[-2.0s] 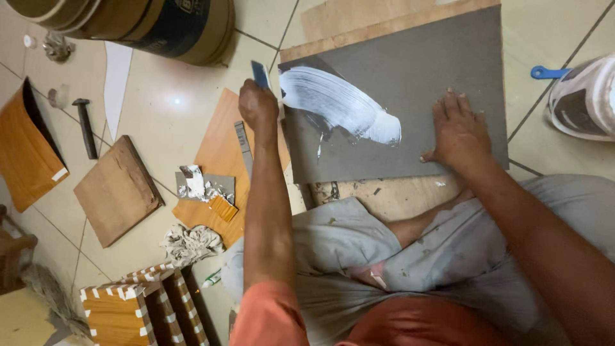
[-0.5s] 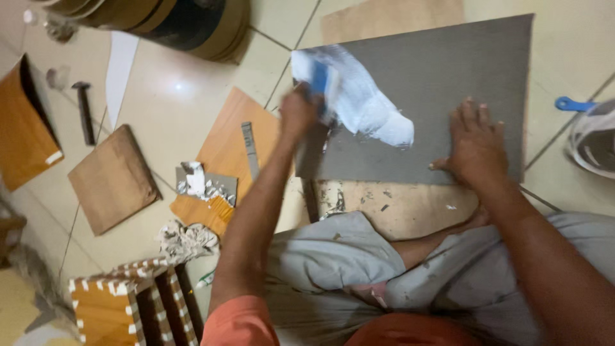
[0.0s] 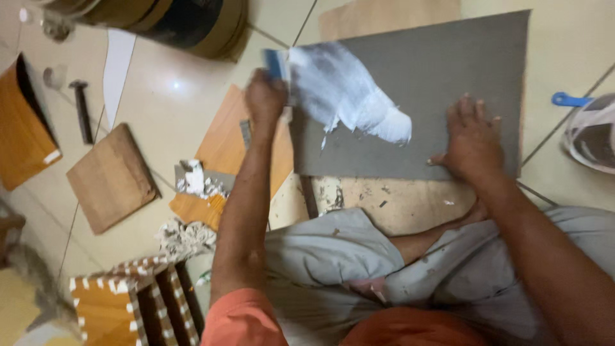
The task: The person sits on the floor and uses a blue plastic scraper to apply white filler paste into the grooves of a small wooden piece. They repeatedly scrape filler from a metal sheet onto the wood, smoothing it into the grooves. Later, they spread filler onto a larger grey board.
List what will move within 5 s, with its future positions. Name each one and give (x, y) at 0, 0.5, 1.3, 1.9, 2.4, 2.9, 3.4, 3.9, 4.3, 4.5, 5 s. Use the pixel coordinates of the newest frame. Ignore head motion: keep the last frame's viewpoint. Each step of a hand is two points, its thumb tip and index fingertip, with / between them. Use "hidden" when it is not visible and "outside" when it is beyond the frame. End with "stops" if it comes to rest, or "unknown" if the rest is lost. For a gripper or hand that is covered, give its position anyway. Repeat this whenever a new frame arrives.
blue plastic scraper: (276, 65) (262, 75) (302, 137) (321, 129) (256, 153) (313, 174) (309, 147) (317, 150) (331, 113) (314, 168) (304, 164)
left hand: (284, 74)/(272, 73) (275, 78)/(264, 77) (310, 139)/(295, 131) (329, 127)/(314, 126) (267, 160)/(262, 154) (300, 181)/(306, 179) (299, 156)/(303, 149) (299, 154)/(307, 150) (320, 120)/(323, 120) (306, 171)/(306, 171) (291, 165)/(297, 162)
right hand: (429, 163)/(452, 102) (427, 163)/(452, 100) (425, 167)/(451, 102) (422, 169)/(450, 98) (423, 171)/(453, 98) (420, 171)/(448, 97) stops

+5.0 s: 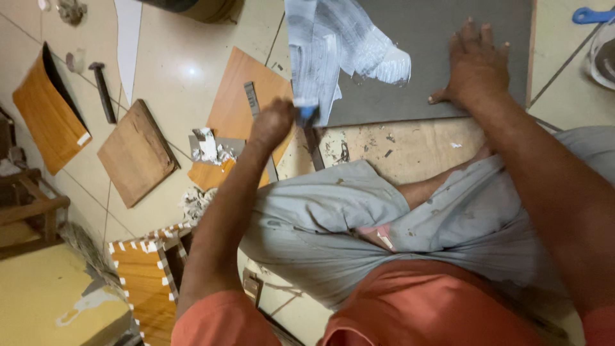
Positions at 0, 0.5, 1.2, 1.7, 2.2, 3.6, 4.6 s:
blue plastic scraper: (306, 111) (307, 98) (331, 108) (341, 103) (310, 100) outside outside
left hand: (293, 113)/(298, 110) (294, 105)/(297, 104) (329, 109)/(330, 107) (352, 110)/(343, 113) (307, 99)/(305, 102) outside outside
right hand: (419, 107)/(446, 20) (416, 107)/(445, 18) (418, 107)/(448, 16) (418, 105)/(447, 14) (419, 106)/(448, 20) (423, 96)/(469, 9) (425, 93)/(469, 10)

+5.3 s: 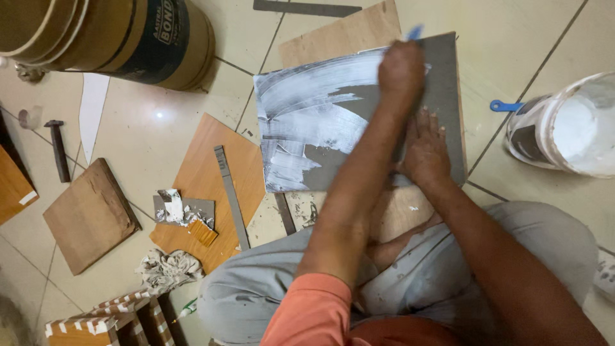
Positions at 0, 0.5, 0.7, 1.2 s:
blue plastic scraper: (413, 36) (304, 80) (346, 86) (255, 75)
left hand: (413, 40)/(411, 41) (309, 77)/(312, 70) (339, 81)/(345, 71) (266, 63)/(263, 68)

